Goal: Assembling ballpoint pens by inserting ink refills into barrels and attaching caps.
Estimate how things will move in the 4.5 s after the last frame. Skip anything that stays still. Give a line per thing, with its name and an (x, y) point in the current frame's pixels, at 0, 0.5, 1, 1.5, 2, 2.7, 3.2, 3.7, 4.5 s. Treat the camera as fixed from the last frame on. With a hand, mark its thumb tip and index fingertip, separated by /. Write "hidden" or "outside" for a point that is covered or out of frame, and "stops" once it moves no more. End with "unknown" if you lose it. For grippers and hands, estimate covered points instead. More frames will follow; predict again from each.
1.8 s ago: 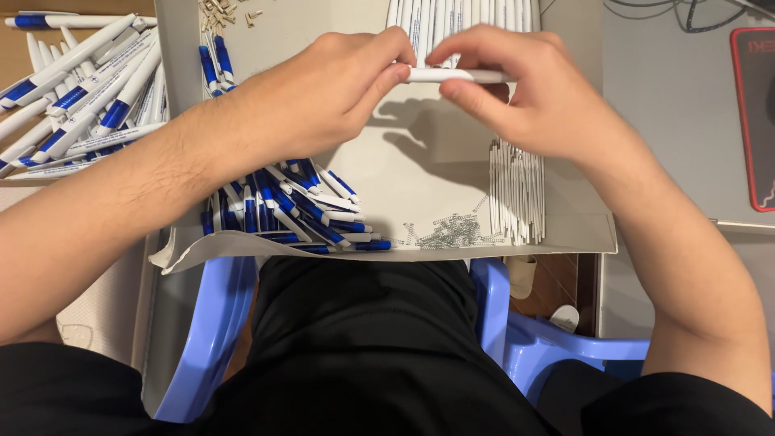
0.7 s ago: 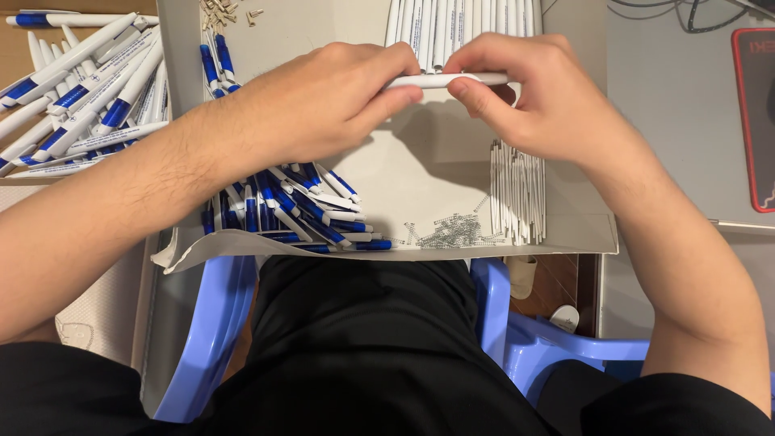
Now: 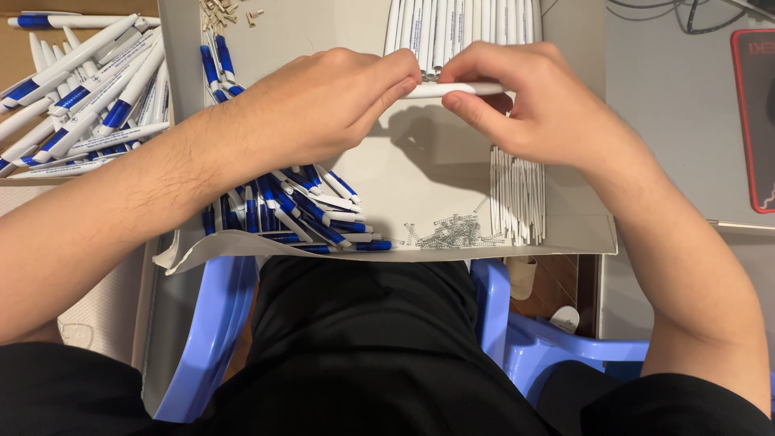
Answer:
white ballpoint pen with blue cap: (426, 90) (428, 90) (425, 95) (425, 99) (421, 105) (428, 104) (419, 91) (28, 54) hidden
left hand: (408, 86)/(390, 102) (412, 94)/(391, 103) (415, 100)/(403, 98) (418, 107)/(410, 99) (418, 117)/(410, 95) (418, 119)/(400, 107) (392, 94)/(377, 79) (40, 89)/(28, 105) (282, 70)/(266, 63)
right hand: (449, 96)/(444, 91) (446, 100)/(445, 84) (451, 90)/(446, 101) (451, 92)/(467, 131) (453, 104)/(455, 126) (456, 101)/(456, 131) (472, 91)/(457, 131) (458, 181)/(467, 183) (458, 196)/(463, 189)

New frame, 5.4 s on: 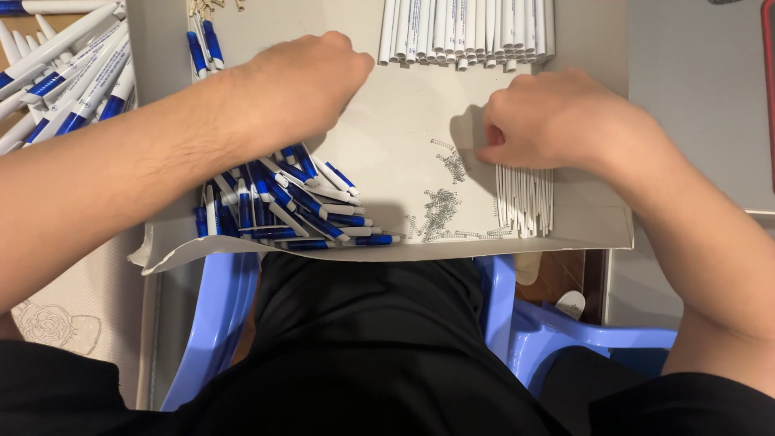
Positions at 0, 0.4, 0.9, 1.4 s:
thin white ink refill: hidden (496, 187) (487, 164) (476, 137)
left hand: (298, 89)/(326, 103) (319, 107)/(355, 117) (313, 100)/(339, 111) (397, 71)/(422, 56)
right hand: (489, 151)/(530, 158) (492, 146)/(502, 154) (476, 127)/(486, 127) (459, 106)/(453, 98)

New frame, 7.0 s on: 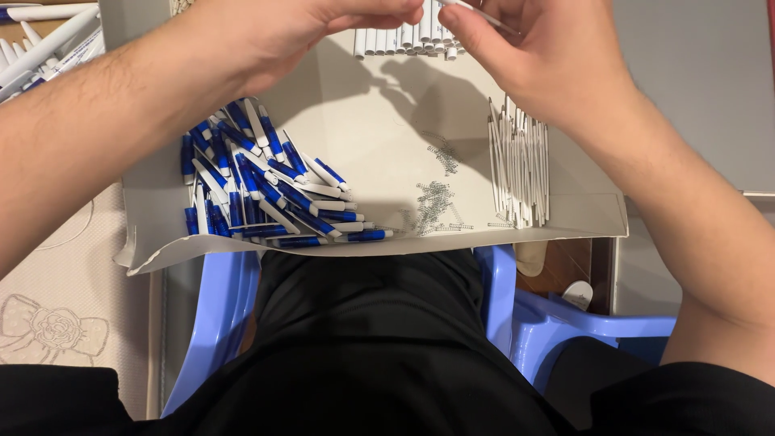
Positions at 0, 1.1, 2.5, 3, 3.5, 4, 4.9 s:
white pen barrel: hidden (383, 79) (395, 94) (395, 90) (392, 92) stops
left hand: (409, 9)/outside (362, 98)/(363, 94) unknown
right hand: (451, 8)/(481, 31) (419, 89)/(371, 43) (400, 99)/(399, 91) (405, 98)/(399, 93) (401, 101)/(397, 92) (398, 103)/(389, 95) (394, 102)/(390, 89)

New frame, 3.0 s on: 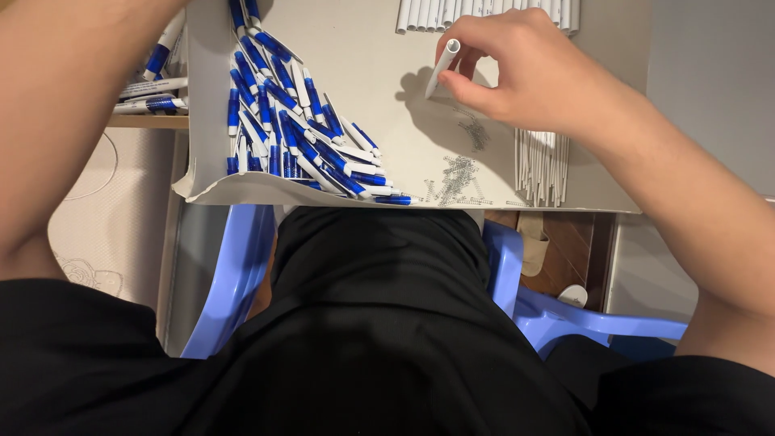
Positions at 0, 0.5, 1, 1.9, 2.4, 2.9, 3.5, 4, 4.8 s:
blue pen cap with white clip: hidden hidden hidden hidden hidden hidden hidden (287, 55) (403, 31)

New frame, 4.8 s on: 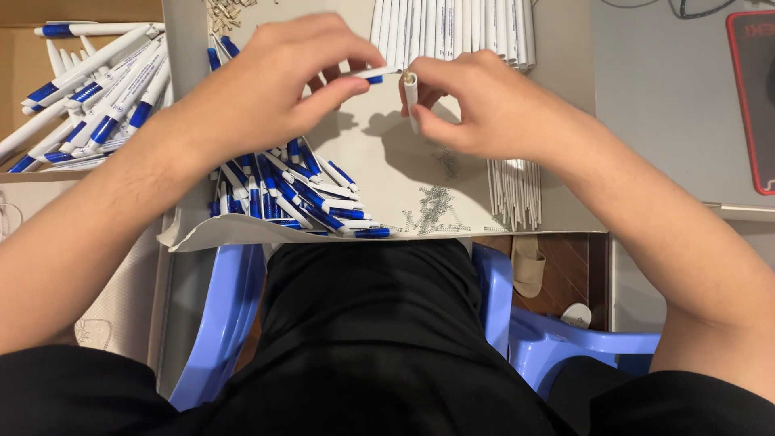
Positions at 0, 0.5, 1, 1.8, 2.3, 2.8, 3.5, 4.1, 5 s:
white pen barrel: (413, 103) (404, 107) (404, 109) (432, 99) (426, 98) (412, 105) (412, 100) (408, 103) (417, 93)
blue pen cap with white clip: (367, 76) (370, 86) (370, 91) (370, 99) (354, 102) (352, 106) (353, 97) hidden hidden
small beige click plunger: (409, 79) (395, 96) (392, 97) hidden hidden hidden hidden hidden hidden
left hand: (363, 82)/(377, 65) (365, 94)/(380, 76) (364, 93)/(383, 82) (362, 104)/(376, 96) (356, 110)/(375, 95) (370, 113)/(376, 106) (368, 102)/(372, 102) (368, 102)/(364, 109) (362, 90)/(352, 111)
right hand: (420, 110)/(420, 114) (417, 123)/(426, 123) (420, 124)/(427, 126) (418, 110)/(404, 108) (413, 111)/(407, 99) (405, 110)/(397, 106) (408, 107)/(407, 104) (407, 110)/(406, 103) (454, 97)/(450, 88)

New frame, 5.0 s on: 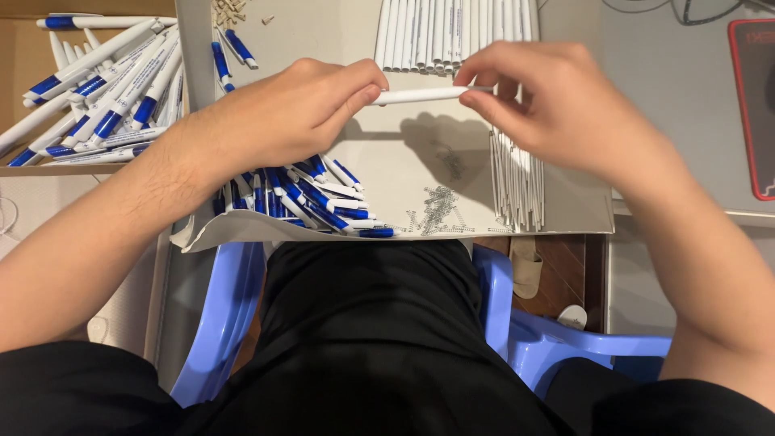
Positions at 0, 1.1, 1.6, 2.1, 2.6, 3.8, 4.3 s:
white pen barrel: (426, 94) (417, 107) (424, 107) (426, 102) (419, 111) (419, 113) (428, 105)
left hand: (372, 90)/(360, 111) (377, 117)/(380, 114) (373, 103)/(358, 121) (380, 110)/(367, 126) (381, 123)/(376, 123) (381, 124)/(377, 125) (373, 111)/(396, 108)
right hand: (463, 98)/(460, 90) (464, 102)/(463, 127) (457, 112)/(460, 112) (455, 116)/(457, 112) (458, 109)/(463, 133) (457, 115)/(460, 120) (454, 118)/(464, 125)

